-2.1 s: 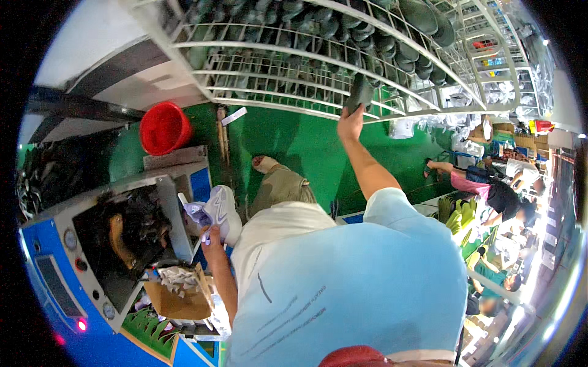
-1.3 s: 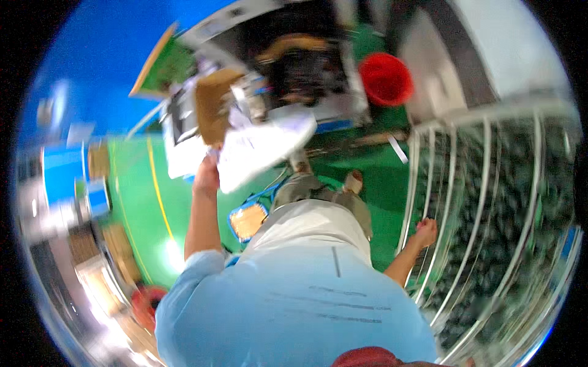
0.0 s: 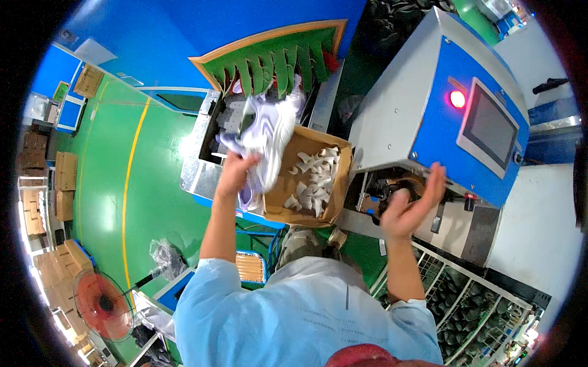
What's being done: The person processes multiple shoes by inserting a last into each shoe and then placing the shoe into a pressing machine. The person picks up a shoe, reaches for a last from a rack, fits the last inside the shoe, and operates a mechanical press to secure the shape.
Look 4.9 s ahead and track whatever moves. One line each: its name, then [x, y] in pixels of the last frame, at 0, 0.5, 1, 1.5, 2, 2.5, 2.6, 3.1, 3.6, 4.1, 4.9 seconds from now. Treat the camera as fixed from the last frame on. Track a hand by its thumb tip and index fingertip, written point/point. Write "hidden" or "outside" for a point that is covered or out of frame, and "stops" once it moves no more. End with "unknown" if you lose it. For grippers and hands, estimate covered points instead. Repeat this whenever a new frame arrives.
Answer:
white and purple sneaker: [266, 139] [384, 236] [391, 272] [410, 243] [402, 211] [404, 214] [404, 213] [402, 217] [397, 220] [377, 253] [345, 253]
dark green shoe last: hidden hidden hidden hidden hidden hidden hidden hidden hidden [397, 214] [398, 273]
small white plastic insert: hidden hidden hidden [383, 248] [380, 219] hidden hidden hidden hidden hidden hidden
left hand: [263, 160]/[260, 145] [359, 239]/[351, 231] [375, 247]/[374, 249] [384, 254]/[382, 248] [380, 217]/[383, 223] [326, 199]/[319, 200] [330, 203]/[326, 205] [379, 230]/[376, 225] [419, 207]/[413, 189] [380, 239]/[372, 246] [345, 245]/[343, 242]
right hand: [395, 195]/[429, 172] [374, 268]/[420, 223] [406, 273]/[399, 245] [420, 237]/[428, 219] [394, 205]/[426, 192] [391, 209]/[426, 203] [391, 210]/[425, 204] [394, 217]/[421, 205] [393, 217]/[407, 211] [363, 264]/[390, 254] [383, 286]/[395, 283]

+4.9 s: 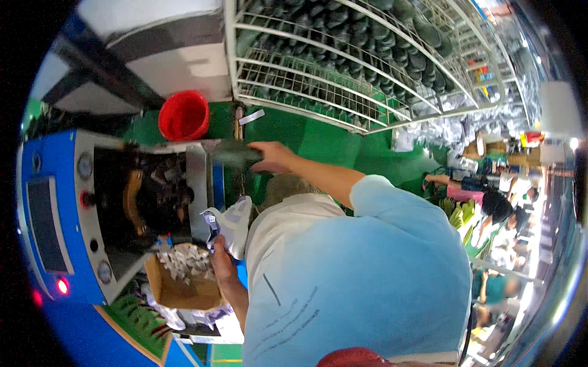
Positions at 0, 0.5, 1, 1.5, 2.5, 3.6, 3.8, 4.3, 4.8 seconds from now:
white and purple sneaker: [230, 228] [269, 178] [268, 184] [208, 317] [217, 312] hidden hidden hidden hidden
white and purple sneaker: [151, 291] [151, 291] [151, 291] [151, 291] [151, 291] [151, 291] [151, 291] [162, 293] [173, 318]
dark green shoe last: [235, 154] [403, 99] hidden hidden hidden hidden hidden hidden hidden
left hand: [218, 239]/[221, 231] [260, 184]/[251, 183] [265, 200]/[257, 197] [239, 331]/[228, 329] [225, 294]/[227, 298] [287, 302]/[286, 301] [212, 305]/[212, 307] [158, 287]/[161, 292] [192, 310]/[181, 296]
right hand: [254, 170]/[254, 144] [399, 99]/[406, 98] [399, 105]/[402, 100] [266, 123]/[263, 120] [225, 204]/[216, 199] [109, 286]/[97, 287] [104, 294]/[88, 294] [115, 287]/[98, 285] [186, 311]/[144, 284]

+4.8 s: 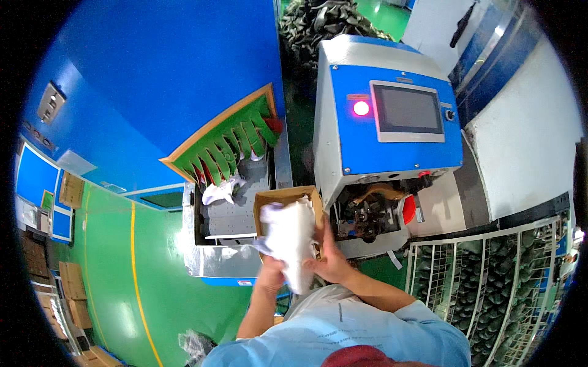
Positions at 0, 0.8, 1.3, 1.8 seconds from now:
white and purple sneaker: [289, 240] [406, 255] [399, 270] [394, 234]
left hand: [287, 256]/[286, 237] [345, 246]/[352, 252] [373, 269]/[365, 259] [375, 251]/[375, 246]
right hand: [303, 258]/[332, 214] [415, 255]/[402, 238] [402, 273]/[393, 246] [390, 231]/[407, 203]

